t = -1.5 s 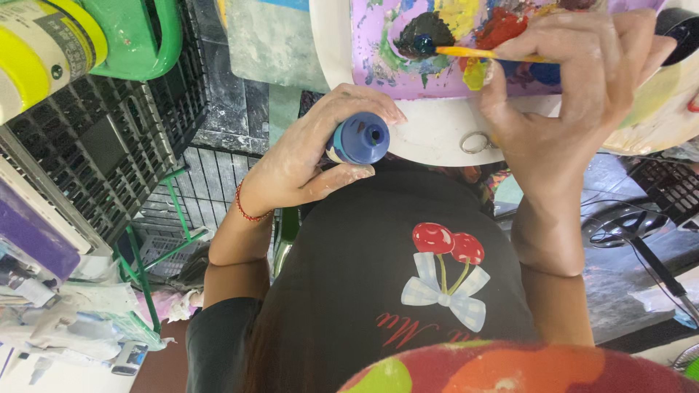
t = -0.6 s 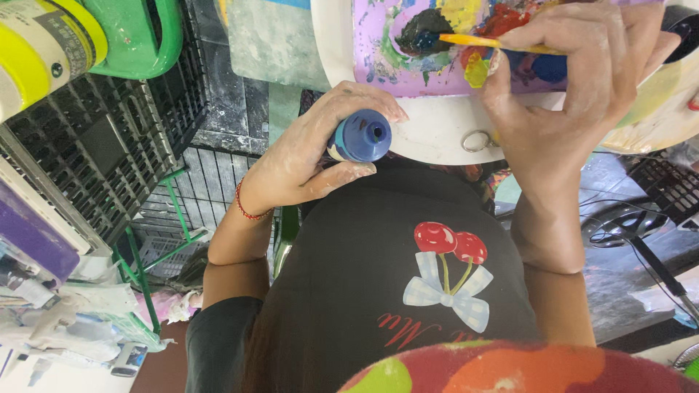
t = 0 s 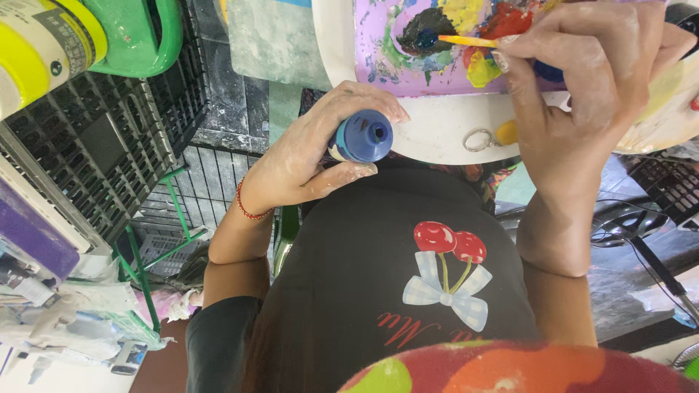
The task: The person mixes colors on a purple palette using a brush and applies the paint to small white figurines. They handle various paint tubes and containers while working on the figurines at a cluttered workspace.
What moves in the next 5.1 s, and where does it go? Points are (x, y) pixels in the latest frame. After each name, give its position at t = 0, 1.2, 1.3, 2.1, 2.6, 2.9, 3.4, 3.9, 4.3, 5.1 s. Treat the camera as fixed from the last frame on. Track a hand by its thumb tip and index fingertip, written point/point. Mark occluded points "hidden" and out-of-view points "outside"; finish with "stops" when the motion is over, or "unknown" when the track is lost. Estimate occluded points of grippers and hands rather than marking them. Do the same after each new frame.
right hand: (515, 82)/(517, 65) (515, 85)/(510, 69) (515, 80)/(510, 67) (513, 81)/(510, 69) (509, 85)/(511, 70) (506, 85)/(510, 72) (512, 86)/(518, 73) (505, 86)/(510, 73) (502, 86)/(506, 75) (508, 90)/(514, 77)

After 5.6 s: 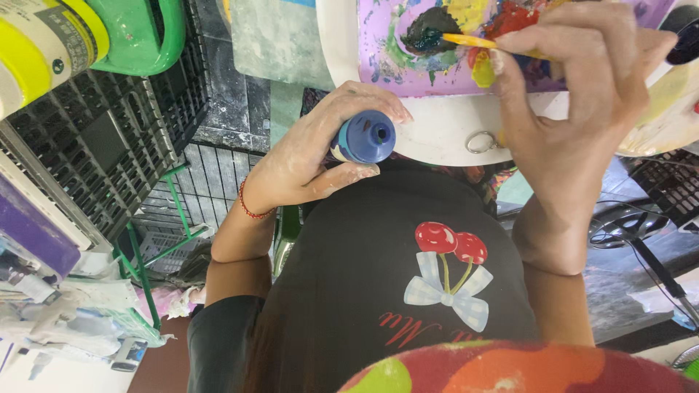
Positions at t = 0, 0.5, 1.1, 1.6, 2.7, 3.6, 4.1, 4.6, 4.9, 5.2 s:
yellow-handled paintbrush: (493, 45) (492, 50) (489, 52) (488, 51) (487, 45) (485, 46) (481, 50) (486, 52) (477, 53) (480, 33)
black bottle cap: (684, 33) (684, 33) (684, 33) (684, 33) (684, 33) (684, 33) (684, 33) (684, 33) (684, 33) outside
right hand: (513, 87)/(517, 72) (505, 90)/(510, 74) (512, 90)/(514, 77) (514, 93)/(516, 80) (512, 83)/(518, 73) (513, 85)/(512, 66) (508, 93)/(514, 69) (511, 96)/(512, 75) (509, 92)/(511, 70) (558, 83)/(621, 31)

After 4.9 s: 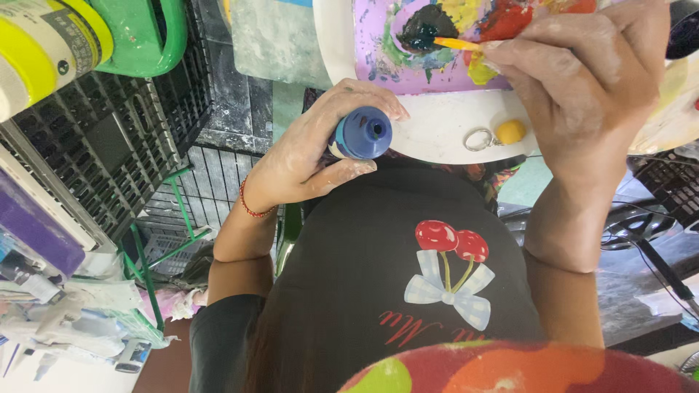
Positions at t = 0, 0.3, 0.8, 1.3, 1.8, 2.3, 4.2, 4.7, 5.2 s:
yellow-handled paintbrush: (476, 47) (475, 17) stops
blue paint bottle: (360, 134) (358, 145) (489, 171) (511, 185) (520, 191) (505, 176) hidden outside outside
black bottle cap: (684, 28) (697, 25) outside (667, 220) (652, 250) (650, 259) hidden hidden hidden
left hand: (379, 171)/(381, 119) (376, 178)/(386, 119) (488, 214)/(525, 166) (505, 226)/(543, 161) (520, 221)/(551, 181) (511, 217)/(524, 175) unknown
right hand: (509, 86)/(511, 63) (559, 76)/(624, 22) (660, 77)/outside (596, 211)/(658, 178) (633, 241)/(613, 192) (625, 258)/(623, 190) outside outside unknown

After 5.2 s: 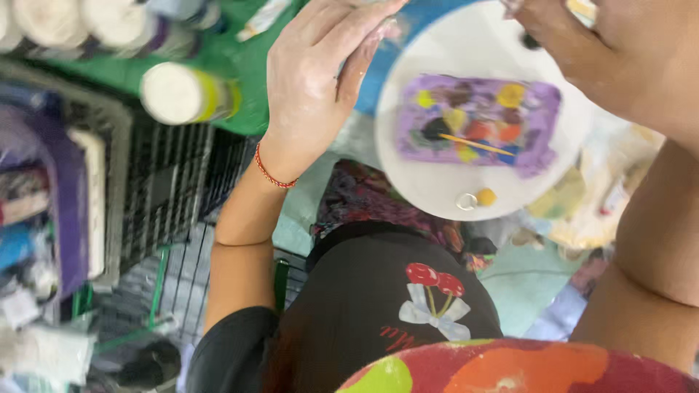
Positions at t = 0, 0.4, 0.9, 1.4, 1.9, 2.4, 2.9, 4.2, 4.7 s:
small red paint tube: (614, 199) (614, 199) (614, 199) (613, 186) (571, 232) (503, 222) (488, 213) (557, 171) (542, 152)
small white tube cap: hidden hidden (617, 202) (612, 213) (535, 225) hidden hidden hidden hidden
left hand: (375, 39)/(389, 15) (580, 105)/(599, 92) (565, 155)/(623, 137) (573, 227)/(606, 202) (541, 242)/(536, 220) (500, 215)/(508, 216) (481, 217)/(478, 214) (404, 93)/(413, 112) (413, 93)/(417, 113)
right hand: (520, 6)/(524, 3) outside (636, 200)/(649, 197) (602, 204)/(618, 205) (558, 231)/(551, 224) (495, 237)/(513, 209) (501, 221)/(493, 207) (555, 165)/(561, 167) (548, 148)/(548, 142)

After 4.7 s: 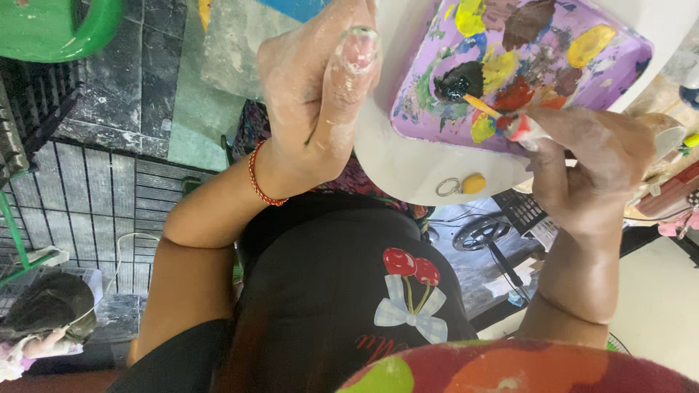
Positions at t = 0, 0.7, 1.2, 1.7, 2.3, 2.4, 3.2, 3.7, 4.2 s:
small red paint tube: (524, 130) (505, 103) (501, 100) (492, 96) (486, 92) (487, 93) (495, 95) (488, 93) (488, 92)
left hand: (360, 49)/(361, 71) (372, 47)/(370, 67) (396, 59)/(371, 84) (446, 77)/(405, 61) (449, 74)/(415, 35) (449, 74)/(415, 35) (448, 76)/(419, 36) (455, 74)/(418, 38) (456, 74)/(418, 38)
right hand: (533, 124)/(533, 114) (528, 104)/(526, 94) (527, 107)/(523, 100) (514, 117)/(516, 94) (517, 119)/(517, 92) (521, 119)/(517, 94) (536, 122)/(518, 95) (532, 139)/(514, 104) (538, 146)/(520, 110)

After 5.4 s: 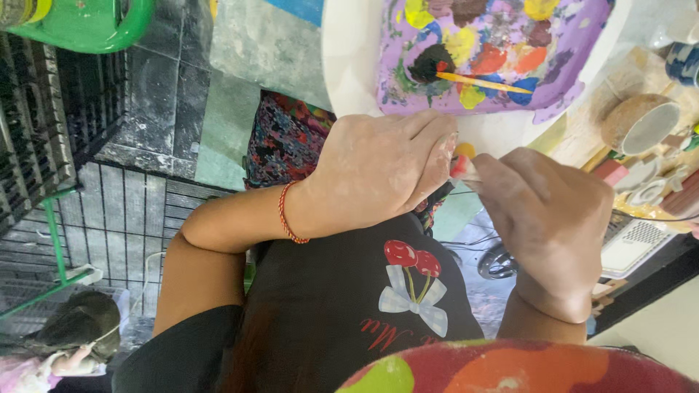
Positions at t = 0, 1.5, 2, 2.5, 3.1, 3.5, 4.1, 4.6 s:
yellow-handled paintbrush: (481, 83) (481, 83) (481, 83) (481, 83) (459, 44) (450, 38) (462, 40) (457, 48)
small red paint tube: (466, 169) (530, 198) (524, 192) (635, 110) (609, 36) hidden hidden hidden
small white tube cap: hidden (534, 178) (517, 179) (671, 74) (616, 20) hidden hidden hidden
left hand: (454, 149)/(443, 141) (501, 177)/(522, 153) (489, 173)/(505, 158) (410, 162)/(426, 59) (403, 117)/outside (410, 121)/outside (408, 120)/(395, 3) (411, 119)/(397, 8)
right hand: (469, 180)/(479, 163) (507, 201)/(498, 179) (493, 184)/(524, 175) (627, 127)/(638, 116) (476, 92)/(487, 79) (472, 97)/(471, 67) (480, 100)/(493, 81) (482, 105)/(488, 81)

